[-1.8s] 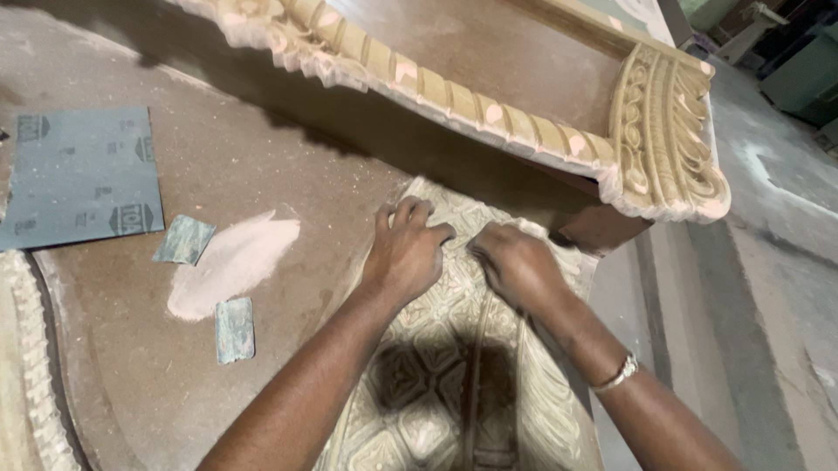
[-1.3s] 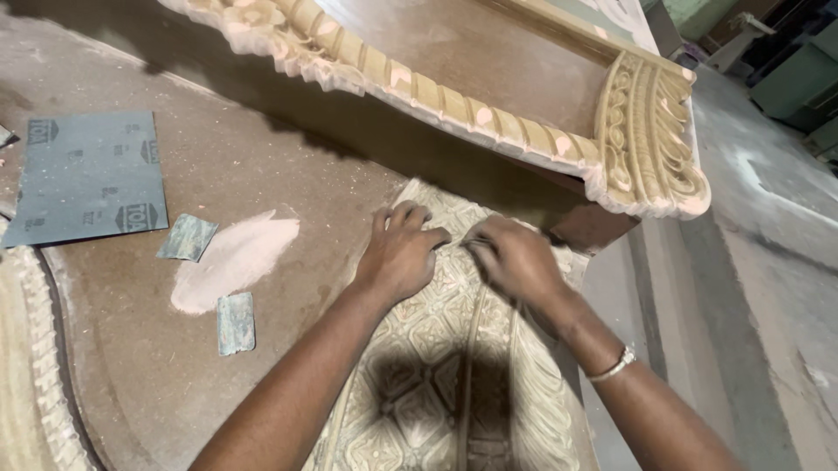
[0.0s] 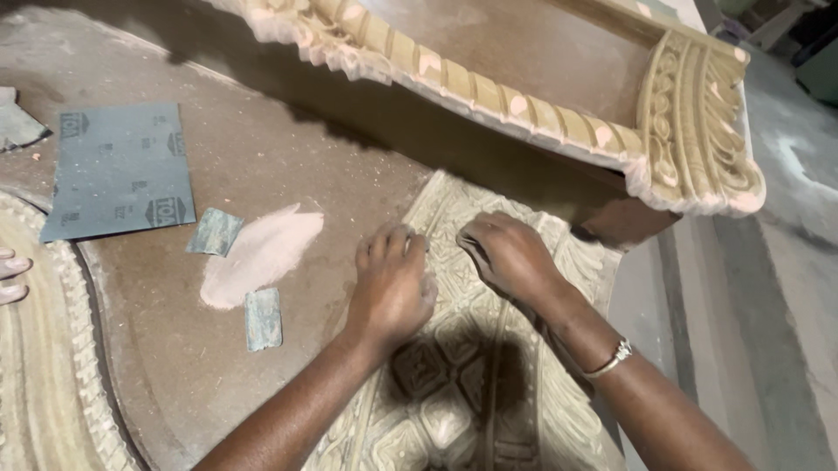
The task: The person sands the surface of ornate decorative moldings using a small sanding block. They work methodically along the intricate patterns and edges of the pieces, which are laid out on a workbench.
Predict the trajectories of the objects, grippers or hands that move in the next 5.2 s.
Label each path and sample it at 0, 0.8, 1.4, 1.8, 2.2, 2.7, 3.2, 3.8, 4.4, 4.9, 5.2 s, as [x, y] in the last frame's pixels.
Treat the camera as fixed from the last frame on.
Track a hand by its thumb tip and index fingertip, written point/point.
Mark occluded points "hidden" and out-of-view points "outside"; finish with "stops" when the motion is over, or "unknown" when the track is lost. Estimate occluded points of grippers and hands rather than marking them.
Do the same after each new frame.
small folded gray sandpaper piece: [467, 239] [455, 247] [445, 263] [439, 294] [455, 293] [476, 292] [482, 308] [451, 314] [415, 337] [406, 323] [408, 326]
left hand: [421, 277]/[416, 239] [415, 277]/[422, 260] [410, 265]/[406, 226] [406, 264]/[411, 233] [395, 260]/[404, 233] [414, 297]/[421, 278] [444, 377]/[437, 326] [414, 372]/[414, 304] [388, 390]/[384, 312] [387, 391]/[386, 300] [388, 393]/[391, 301]
right hand: [461, 252]/[456, 242] [453, 254]/[449, 242] [453, 278]/[440, 263] [451, 303]/[439, 286] [434, 305]/[427, 295] [471, 293]/[473, 282] [481, 325]/[486, 306] [466, 323]/[448, 311] [423, 341]/[410, 337] [420, 341]/[402, 325] [422, 331]/[393, 328]

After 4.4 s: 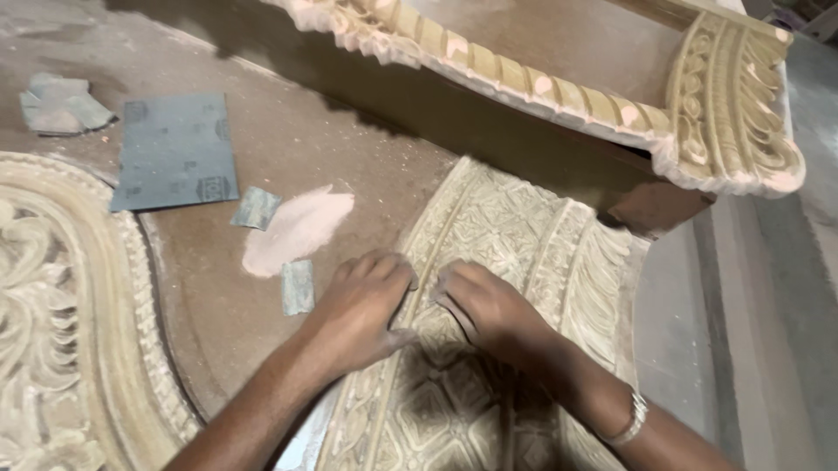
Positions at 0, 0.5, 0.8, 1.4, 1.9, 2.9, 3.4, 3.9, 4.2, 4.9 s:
small folded gray sandpaper piece: [441, 293] [433, 280] [435, 282] [429, 307] [437, 322] [453, 353] [465, 335] [476, 312] [464, 316] [460, 327]
left hand: [414, 343]/[413, 273] [413, 344]/[415, 261] [414, 346]/[420, 262] [419, 347]/[420, 256] [422, 362]/[428, 262] [424, 373]/[427, 283] [443, 406]/[442, 341] [446, 413]/[447, 346] [450, 403]/[445, 352] [408, 343]/[407, 315]
right hand: [448, 297]/[436, 294] [445, 297]/[430, 282] [448, 287]/[421, 284] [443, 309]/[426, 300] [455, 306]/[457, 307] [459, 352]/[448, 348] [471, 355]/[466, 330] [477, 333]/[472, 318] [481, 336]/[466, 313] [469, 348]/[456, 340]

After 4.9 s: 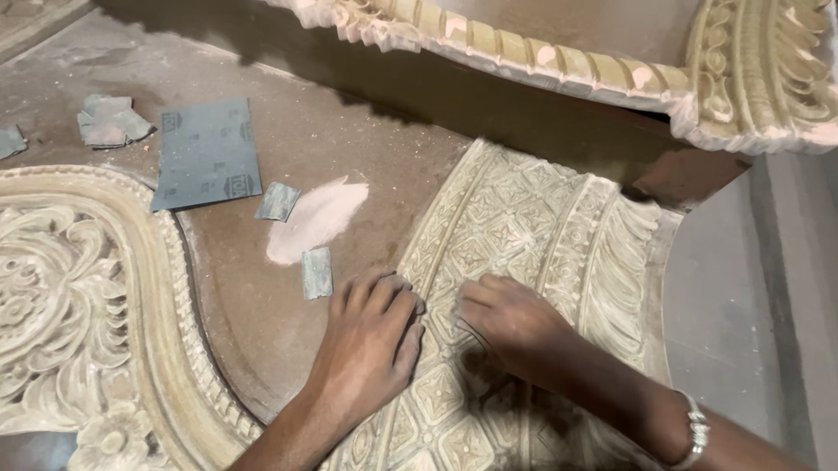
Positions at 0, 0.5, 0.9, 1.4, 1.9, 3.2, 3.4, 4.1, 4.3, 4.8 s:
small folded gray sandpaper piece: [460, 310] [463, 306] [453, 300] [477, 282] [480, 320] [487, 364] [508, 433] [485, 422] [496, 427] hidden
left hand: [411, 327]/[410, 301] [409, 330]/[411, 299] [414, 330]/[413, 304] [431, 349]/[430, 315] [455, 373]/[454, 329] [512, 366]/[525, 331] [481, 450]/[502, 419] [478, 452]/[504, 428] [501, 469]/[501, 437] [483, 421]/[468, 414]
right hand: [470, 330]/[456, 322] [460, 316]/[465, 306] [450, 310]/[456, 302] [471, 290]/[472, 278] [488, 325]/[482, 315] [542, 390]/[517, 379] [541, 342]/[522, 335] [523, 361]/[514, 348] stops

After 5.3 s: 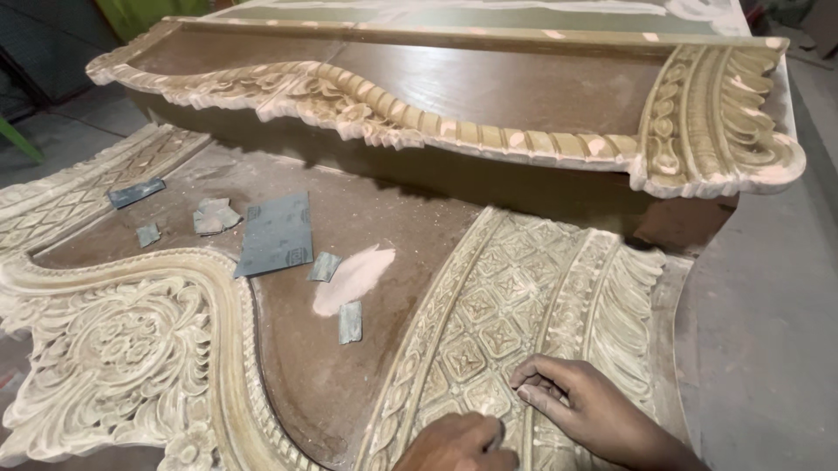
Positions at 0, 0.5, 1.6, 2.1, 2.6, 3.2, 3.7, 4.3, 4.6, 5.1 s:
small folded gray sandpaper piece: hidden hidden [498, 434] [508, 427] [506, 441] [503, 460] [509, 446] outside outside outside
left hand: outside/[494, 466] [490, 400]/[485, 392] [495, 445]/[518, 443] [481, 444]/[496, 439] [488, 447]/[504, 432] outside [491, 470]/[514, 456] outside outside outside
right hand: [519, 394]/[513, 384] [508, 378]/[505, 370] [529, 380]/[519, 375] [529, 389]/[522, 376] [529, 388]/[523, 380] [531, 383]/[523, 376] [526, 385]/[518, 380] stops

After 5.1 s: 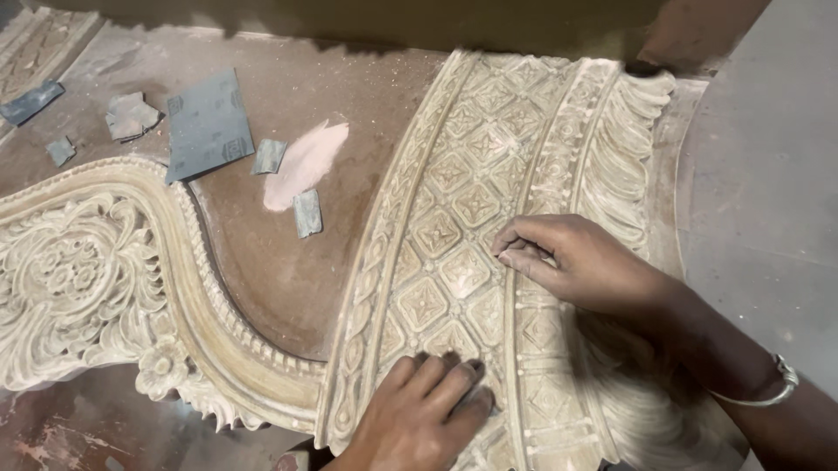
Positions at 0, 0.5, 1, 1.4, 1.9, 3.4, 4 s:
small folded gray sandpaper piece: [475, 396] [473, 417] [474, 444] [456, 437] [483, 414] [493, 429] [493, 433]
left hand: [467, 426]/[476, 403] [460, 437]/[465, 408] [481, 456]/[481, 429] [463, 467]/[474, 444] [463, 447]/[488, 423] [495, 454]/[489, 431] [486, 456]/[492, 432]
right hand: [504, 266]/[504, 257] [500, 288]/[495, 274] [455, 353]/[451, 342] [462, 346]/[463, 338] [468, 348]/[472, 339] [471, 342]/[464, 332] [469, 339]/[465, 332]

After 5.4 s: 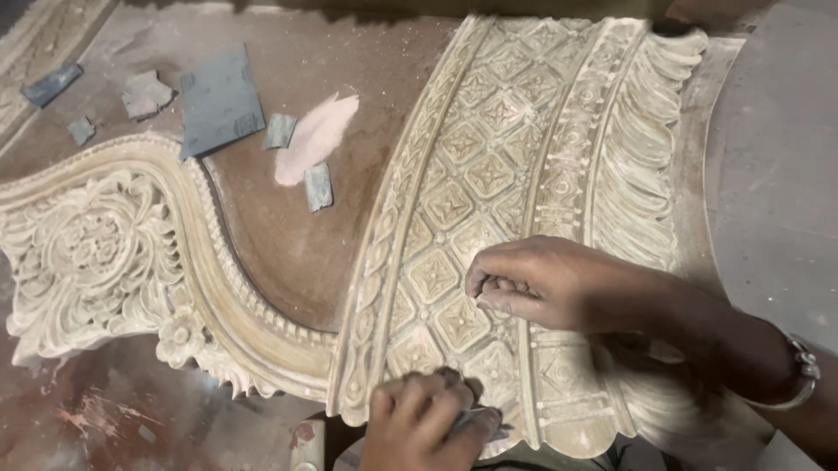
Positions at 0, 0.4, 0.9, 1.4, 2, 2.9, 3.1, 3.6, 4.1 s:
small folded gray sandpaper piece: [477, 419] [460, 305] [522, 350] [517, 358] [511, 366] [476, 424] [467, 438] [445, 393] [416, 402]
left hand: [494, 430]/[493, 415] [477, 309]/[484, 302] [437, 352]/[444, 316] [433, 414]/[432, 384] outside/[432, 422] [449, 464]/[411, 395] [450, 463]/[409, 388] [444, 462]/[408, 387] [439, 459]/[400, 386]
right hand: [485, 306]/[475, 297] [494, 351]/[484, 304] [533, 382]/[521, 347] [487, 384]/[474, 357] [518, 419]/[478, 367] [507, 453]/[471, 419] [491, 463]/[456, 439] [468, 439]/[438, 403] [433, 440]/[406, 400]

